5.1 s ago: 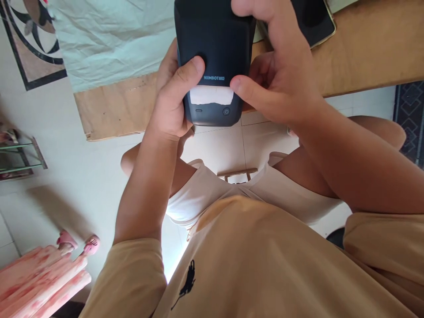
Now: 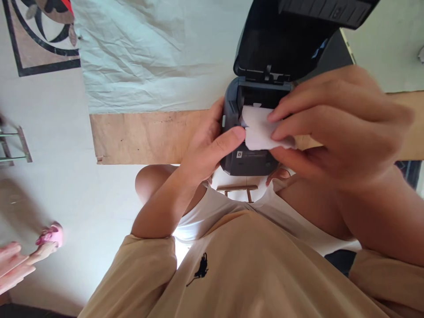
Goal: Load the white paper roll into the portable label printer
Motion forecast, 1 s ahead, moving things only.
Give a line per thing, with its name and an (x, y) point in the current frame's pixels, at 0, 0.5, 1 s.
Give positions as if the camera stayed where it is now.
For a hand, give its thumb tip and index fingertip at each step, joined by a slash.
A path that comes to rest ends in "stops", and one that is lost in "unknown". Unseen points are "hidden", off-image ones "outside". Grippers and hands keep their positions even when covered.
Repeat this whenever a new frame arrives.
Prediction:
black portable label printer: (255, 128) (260, 128) (260, 115)
white paper roll: (262, 128) (261, 131) (261, 140)
left hand: (247, 112)/(248, 96) (254, 148)/(236, 77) (219, 78)/(222, 74)

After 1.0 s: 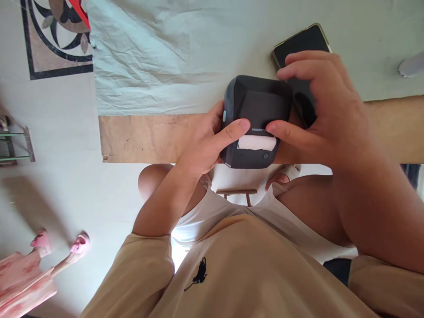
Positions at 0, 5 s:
white paper roll: (256, 142) (254, 155)
left hand: (218, 87)/(222, 83) (256, 113)/(242, 99)
right hand: (266, 133)/(276, 81) (284, 139)/(288, 90)

